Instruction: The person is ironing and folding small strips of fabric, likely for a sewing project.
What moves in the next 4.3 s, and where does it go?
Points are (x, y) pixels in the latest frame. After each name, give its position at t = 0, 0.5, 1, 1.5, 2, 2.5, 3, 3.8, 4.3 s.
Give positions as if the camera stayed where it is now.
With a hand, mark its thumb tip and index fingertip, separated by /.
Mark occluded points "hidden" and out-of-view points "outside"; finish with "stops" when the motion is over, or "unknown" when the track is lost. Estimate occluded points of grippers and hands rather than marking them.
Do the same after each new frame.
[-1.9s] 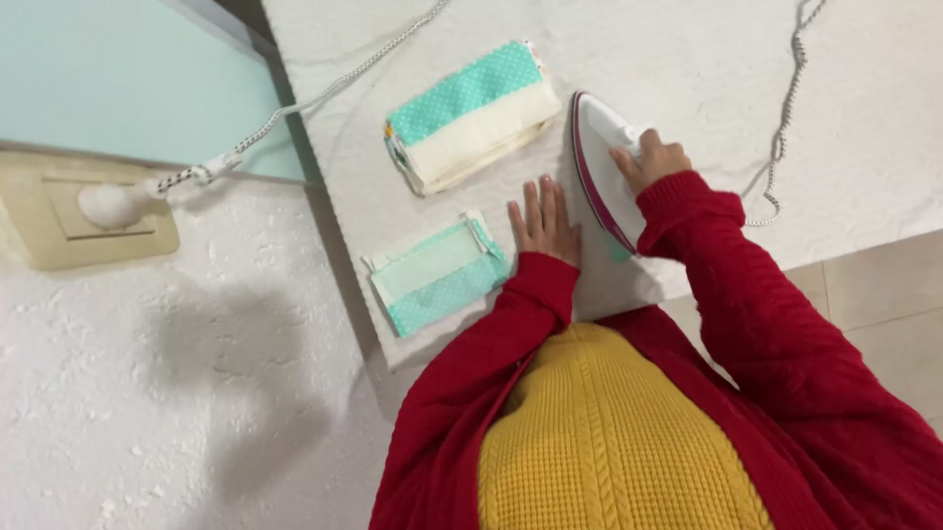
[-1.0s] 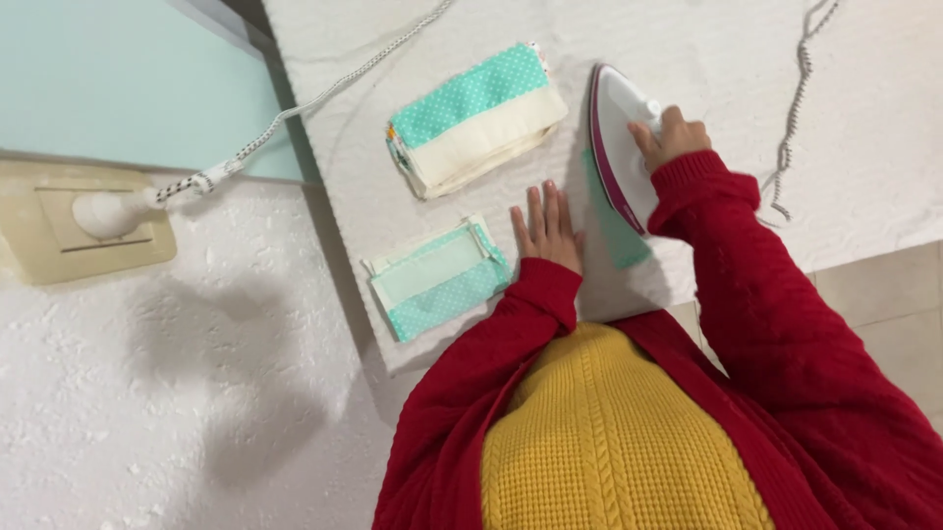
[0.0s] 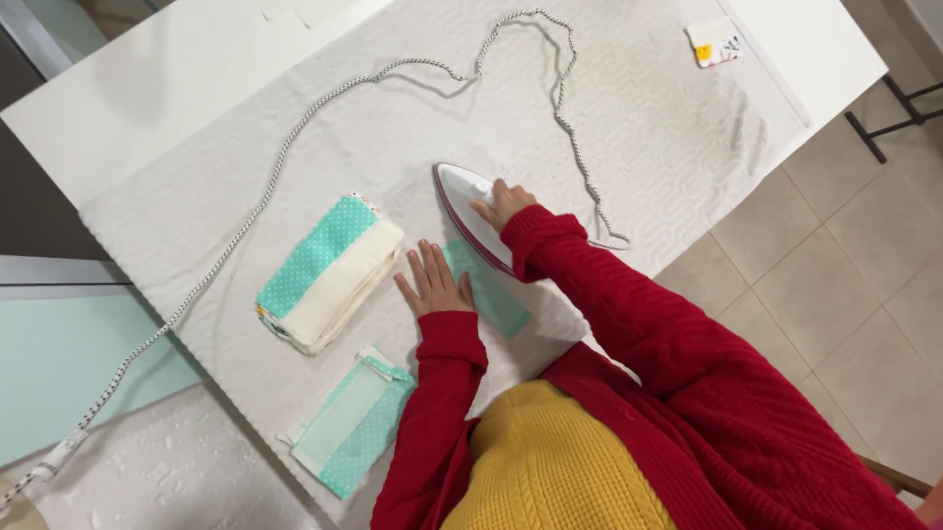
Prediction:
white and magenta steam iron: (482, 215) (499, 222) (524, 214) (580, 202) (580, 202) (531, 213) (566, 196) (569, 205) (574, 203)
teal dotted and cream fabric strip: (498, 287) (498, 287) (476, 299) (482, 294) (355, 384) (302, 491) stops
teal dotted and cream fabric strip: (330, 271) (330, 271) (330, 271) (330, 271) (330, 271) (330, 271) (330, 271) (260, 340) (281, 309)
left hand: (463, 272)/(431, 245) (448, 282)/(418, 253) (443, 256)/(428, 251) (462, 287)/(446, 272) (308, 418)/(278, 417) (331, 315)/(322, 311) (347, 291)/(338, 288) (321, 302)/(318, 300) (285, 316)/(285, 311)
right hand: (470, 202)/(497, 198) (492, 207)/(518, 203) (523, 200)/(539, 171) (503, 310)/(498, 264) (395, 352)/(384, 314) (558, 211)/(566, 167) (591, 195)/(579, 153) (569, 204)/(573, 156) (572, 199)/(579, 154)

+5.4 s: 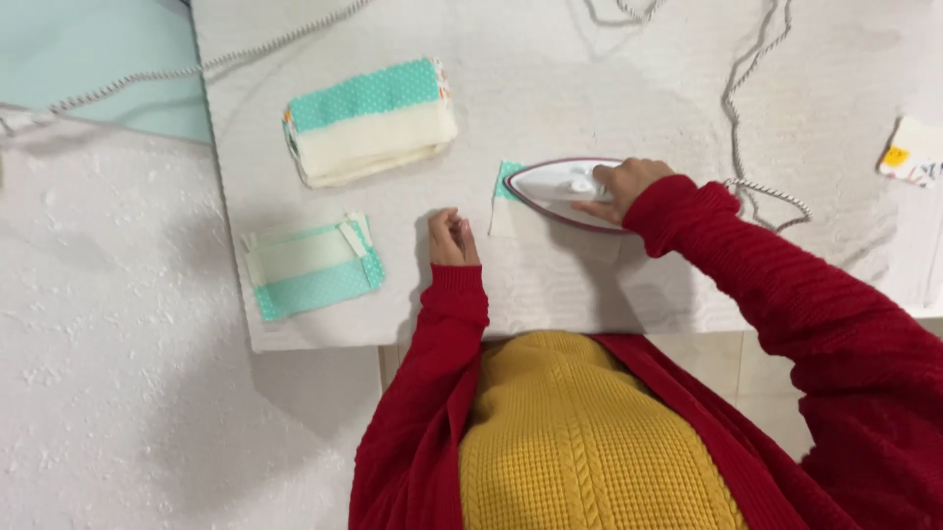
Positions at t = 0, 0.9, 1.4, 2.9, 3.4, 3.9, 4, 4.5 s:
white and magenta steam iron: (586, 193) (566, 202) (570, 196) (634, 221) (709, 207) (722, 214) stops
teal dotted and cream fabric strip: (533, 209) (533, 209) (533, 209) (533, 209) (533, 209) (578, 201) (577, 192) (544, 203)
left hand: (465, 223)/(454, 211) (452, 217)/(441, 198) (448, 230)/(440, 214) (533, 224)/(516, 184) (522, 181)/(513, 163) (544, 182)/(527, 151) (536, 179)/(526, 158) (531, 263)/(541, 259)
right hand: (576, 203)/(604, 187) (552, 221)/(582, 204) (548, 212)/(579, 203) (626, 216)/(658, 226) (704, 196)/(750, 193) (551, 181)/(549, 164) (562, 160)/(562, 145) (591, 267)/(584, 259)

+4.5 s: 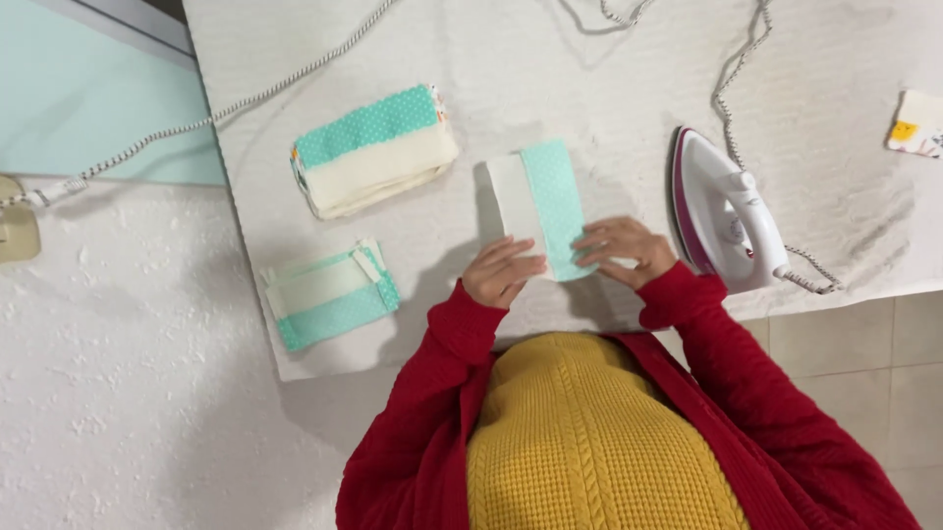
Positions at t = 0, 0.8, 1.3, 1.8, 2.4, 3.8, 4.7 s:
white and magenta steam iron: (726, 212) (726, 212) (726, 212) (726, 212) (726, 212) (726, 212) (647, 220)
teal dotted and cream fabric strip: (539, 212) (543, 251) stops
left hand: (531, 271)/(540, 266) (522, 202)/(514, 182) (520, 204)/(518, 197) (519, 204)/(526, 199) (502, 214)/(525, 182) (563, 245)/(544, 197) (562, 244)/(546, 199)
right hand: (590, 271)/(581, 265) (549, 196)/(538, 173) (541, 208)/(542, 188) (554, 199)/(549, 194) (553, 197)/(546, 193) (568, 194)/(562, 192) (630, 231)/(670, 217)

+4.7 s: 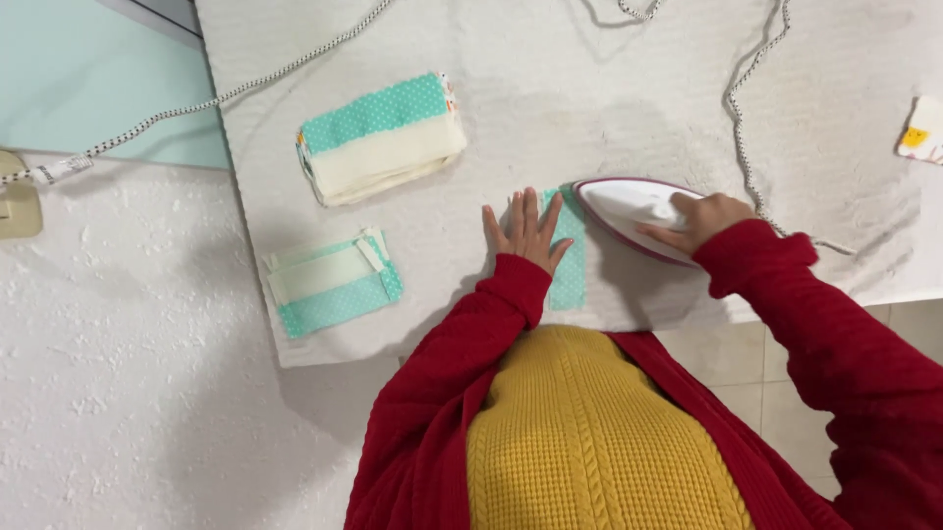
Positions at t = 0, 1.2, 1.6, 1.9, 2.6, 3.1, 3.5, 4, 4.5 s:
white and magenta steam iron: (657, 219) (569, 192) (559, 180) (557, 187) (582, 187) (664, 195) (588, 198) (598, 182) (705, 183)
left hand: (570, 241)/(555, 195) (481, 234)/(448, 206) (461, 235)/(432, 206) (470, 234)/(438, 204) (470, 233)/(453, 203) (497, 216)/(490, 184) (475, 240)/(455, 208) (467, 242)/(458, 216) (548, 194)/(545, 185)
right hand: (641, 231)/(681, 217) (553, 215)/(587, 190) (543, 203)/(580, 182) (545, 208)/(579, 185) (565, 198)/(602, 180) (651, 195)/(688, 186) (569, 211)/(602, 192) (579, 187)/(617, 172) (688, 174)/(744, 151)

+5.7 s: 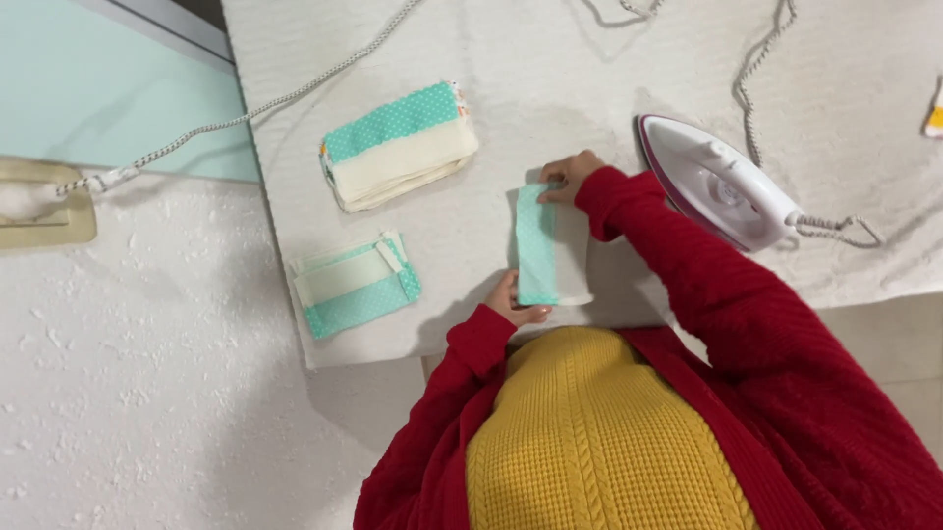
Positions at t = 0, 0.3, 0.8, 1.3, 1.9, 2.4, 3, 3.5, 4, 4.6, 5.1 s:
white and magenta steam iron: (718, 185) (718, 185) (718, 185) (718, 185) (718, 185) (718, 185) (665, 185) (636, 192) (614, 193) (576, 187) (551, 192)
left hand: (545, 306)/(520, 266) (525, 238)/(511, 221) (529, 200)/(532, 189) (519, 214)/(535, 204) (514, 213)/(540, 199) (513, 213)/(541, 197) (519, 223)/(544, 204) (520, 221)/(543, 203) (510, 213)/(517, 207) (483, 223)/(485, 214) (462, 228)/(456, 210)
right hand: (540, 204)/(544, 188) (571, 202)/(568, 177) (574, 192)/(573, 183) (576, 196)/(576, 194) (580, 201)/(572, 195) (647, 169)/(642, 160) (641, 192)/(683, 160) (624, 221)/(651, 187) (602, 219)/(632, 190) (562, 210)/(588, 181) (536, 213)/(562, 187)

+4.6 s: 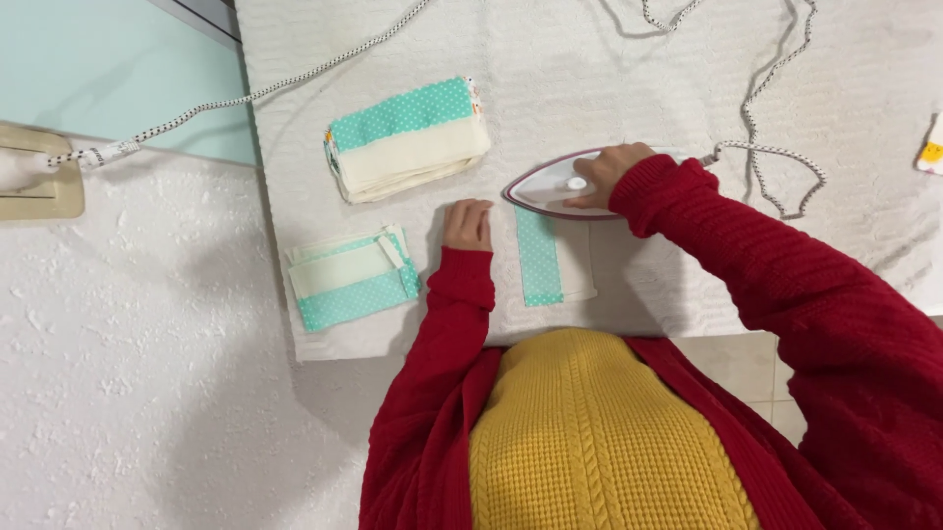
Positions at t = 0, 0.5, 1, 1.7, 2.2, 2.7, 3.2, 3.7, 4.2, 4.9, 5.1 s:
white and magenta steam iron: (582, 184) (557, 187) (597, 192) (667, 187) (568, 188) (553, 183) (551, 189) (548, 191) (562, 185) (648, 190) (646, 182)
left hand: (486, 215)/(489, 207) (463, 220)/(458, 200) (476, 221)/(483, 199) (493, 224)/(498, 203) (473, 220)/(474, 199) (476, 220)/(466, 204) (487, 221)/(469, 202) (487, 222)/(472, 203) (485, 222)/(469, 204) (470, 213)/(457, 193) (470, 213)/(457, 193)
right hand: (566, 206)/(593, 179) (540, 208)/(567, 183) (581, 210)/(610, 190) (652, 203)/(683, 182) (547, 210)/(574, 186) (531, 209)/(553, 190) (532, 215)/(555, 193) (529, 217)/(555, 198) (533, 214)/(559, 195) (629, 193)/(661, 176) (629, 192)/(662, 172)

